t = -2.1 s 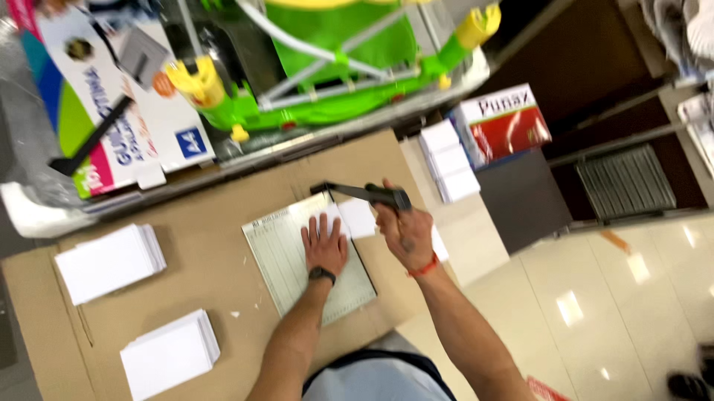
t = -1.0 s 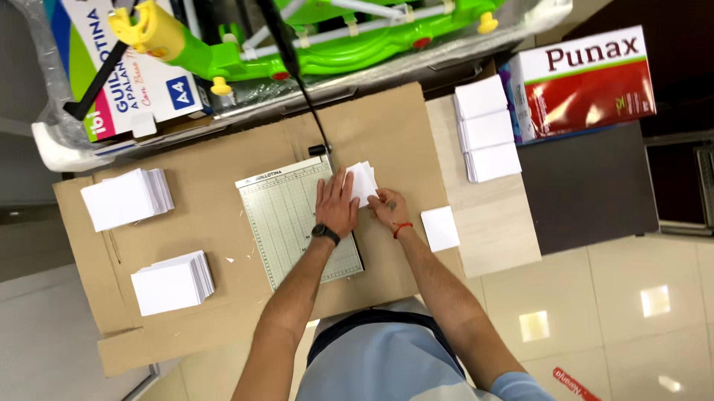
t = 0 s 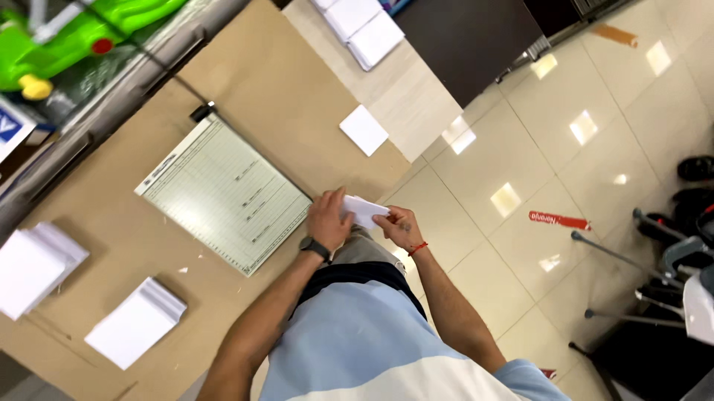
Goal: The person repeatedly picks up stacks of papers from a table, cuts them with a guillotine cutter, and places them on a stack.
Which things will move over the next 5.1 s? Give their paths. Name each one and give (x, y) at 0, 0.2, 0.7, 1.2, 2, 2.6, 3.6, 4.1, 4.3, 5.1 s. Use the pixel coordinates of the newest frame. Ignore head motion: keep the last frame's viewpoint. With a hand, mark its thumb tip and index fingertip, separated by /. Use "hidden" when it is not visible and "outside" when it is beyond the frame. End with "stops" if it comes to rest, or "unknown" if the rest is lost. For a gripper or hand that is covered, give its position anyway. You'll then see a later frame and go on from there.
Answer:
small bunch of white paper sheets: (364, 212) (301, 211) (233, 219) (241, 222) (363, 120) (352, 126) stops
left hand: (351, 214)/(344, 187) (286, 216)/(282, 210) (219, 242)/(215, 230) (229, 233)/(226, 222) (258, 229)/(254, 221) (257, 229)/(254, 226) (270, 395)/(273, 391) (242, 383)/(246, 376) (240, 392)/(245, 385) (243, 393)/(249, 386)
right hand: (374, 218)/(375, 217) (314, 210)/(314, 205) (241, 219)/(232, 213) (239, 223)/(228, 220) (371, 132)/(372, 134) (355, 214)/(366, 216) (146, 345)/(126, 341) (154, 332)/(115, 326) (129, 333)/(104, 328) (129, 334)/(97, 333)

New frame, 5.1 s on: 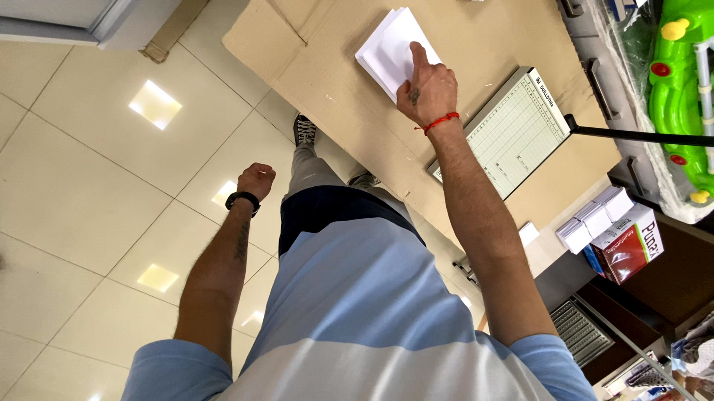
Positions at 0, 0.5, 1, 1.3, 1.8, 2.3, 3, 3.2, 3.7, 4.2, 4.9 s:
small bunch of white paper sheets: (402, 53) (402, 52) (403, 50) (405, 49) (410, 51) (487, 148) (497, 185) (489, 183) (512, 203) (529, 189) (544, 169)
left hand: (273, 171)/(273, 171) (270, 173)/(271, 172) (271, 172)/(271, 172) (270, 172)/(271, 172) (277, 187)/(287, 188) (452, 164)/(457, 131) (475, 168)/(486, 167) (471, 168)/(480, 168) (503, 193)/(509, 195) (489, 183)/(507, 185) (532, 172)/(544, 162)
right hand: (410, 86)/(414, 48) (388, 89)/(416, 47) (396, 79)/(415, 48) (384, 88)/(412, 52) (423, 69)/(414, 55) (478, 158)/(484, 152) (500, 198)/(513, 192) (496, 194)/(501, 188) (538, 213)/(502, 204) (538, 193)/(534, 194) (545, 172)/(540, 174)

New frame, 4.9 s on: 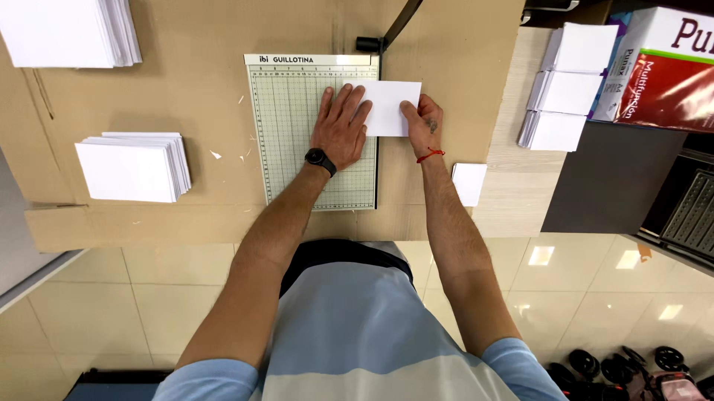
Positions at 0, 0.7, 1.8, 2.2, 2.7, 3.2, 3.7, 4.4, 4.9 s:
black guillotine blade lever: (404, 17) (404, 17) (404, 17) (404, 17) (404, 17) (404, 17) outside (373, 151) (388, 182)
left hand: (367, 124)/(372, 103) (367, 122)/(371, 99) (367, 121)/(370, 99) (367, 121)/(370, 98) (368, 122)/(375, 97) (370, 118)/(378, 91) (374, 120)/(379, 87) (364, 121)/(366, 93) (368, 121)/(370, 92)
right hand: (402, 101)/(402, 106) (401, 95)/(400, 100) (401, 96)/(400, 103) (401, 96)/(400, 103) (403, 97)/(403, 104) (409, 154)/(407, 158) outside (360, 239)/(372, 247) (385, 265)/(399, 251)

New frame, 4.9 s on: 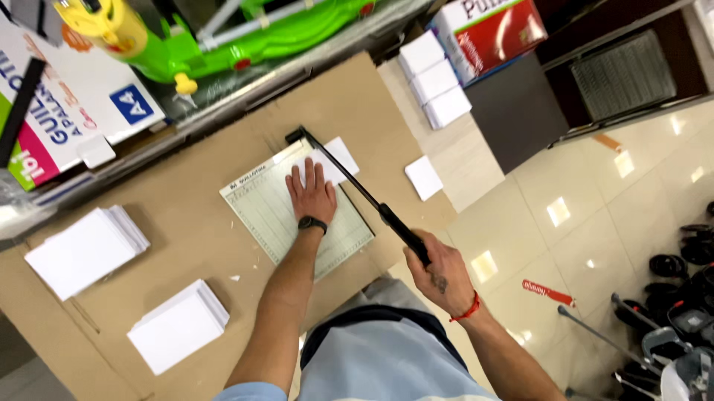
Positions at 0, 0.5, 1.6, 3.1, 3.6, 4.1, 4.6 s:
black guillotine blade lever: (368, 197) (327, 85) (301, 93) stops
small bunch of white paper sheets: (329, 165) (334, 165) (334, 164) (305, 249) (390, 204) (423, 171) (423, 171)
left hand: (330, 179)/(319, 160) (338, 178)/(323, 156) (336, 171)/(328, 145) (298, 260)/(299, 251) (319, 261)/(315, 255) (365, 243)/(363, 237) (395, 253)/(390, 248)
right hand: (407, 250)/(409, 235) (340, 55)/(354, 74) (358, 174)/(364, 172) (312, 253)/(305, 251) (400, 211)/(402, 216) (434, 221)/(433, 235) (423, 213)/(421, 213)

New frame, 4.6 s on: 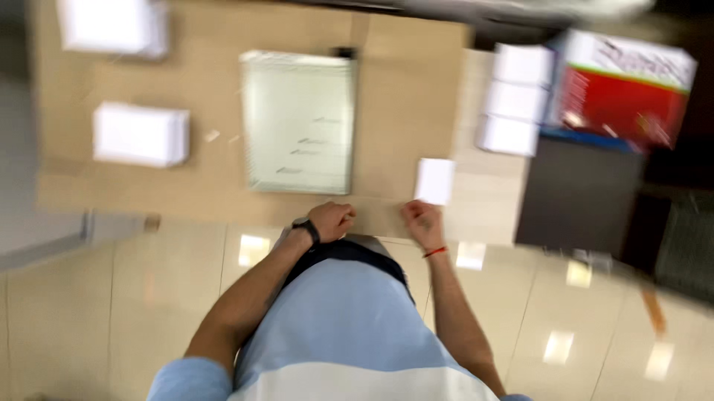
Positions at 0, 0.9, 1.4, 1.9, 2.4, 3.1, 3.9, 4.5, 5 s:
small bunch of white paper sheets: hidden (129, 129) (146, 123) (140, 122) (142, 123) (135, 124) (140, 120) (137, 119) (134, 123)
left hand: (352, 220)/(353, 214) (181, 281)/(189, 280) (154, 264)/(161, 262) (152, 266)/(161, 265) (155, 264)/(161, 263) (155, 265)/(162, 263) (155, 265)/(162, 263) (155, 265)/(162, 263) (150, 256)/(159, 253)
right hand: (402, 206)/(401, 207) (153, 160)/(142, 136) (179, 158)/(165, 130) (165, 157)/(151, 124) (165, 156)/(147, 115) (155, 145)/(142, 117) (165, 154)/(145, 115) (162, 154)/(147, 116) (157, 153)/(147, 121)

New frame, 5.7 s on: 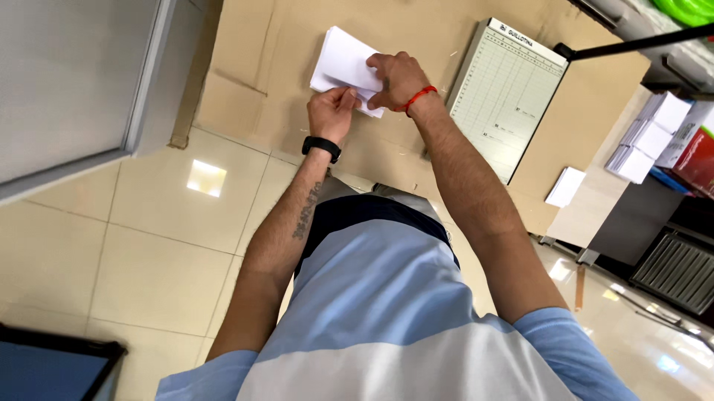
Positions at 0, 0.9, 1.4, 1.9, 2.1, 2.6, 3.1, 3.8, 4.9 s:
left hand: (353, 89)/(359, 99) (350, 89)/(356, 92) (354, 90)/(359, 92) (372, 113)/(372, 111) (372, 111)/(373, 109) (376, 110)/(373, 108) (377, 109)/(375, 106) (372, 104)/(372, 104) (373, 103)/(375, 104)
right hand: (369, 109)/(369, 66) (369, 99)/(369, 67) (371, 98)/(371, 70) (372, 99)/(372, 72) (373, 101)/(372, 73) (373, 103)/(370, 72) (373, 105)/(369, 73) (386, 114)/(371, 77) (386, 102)/(368, 75)

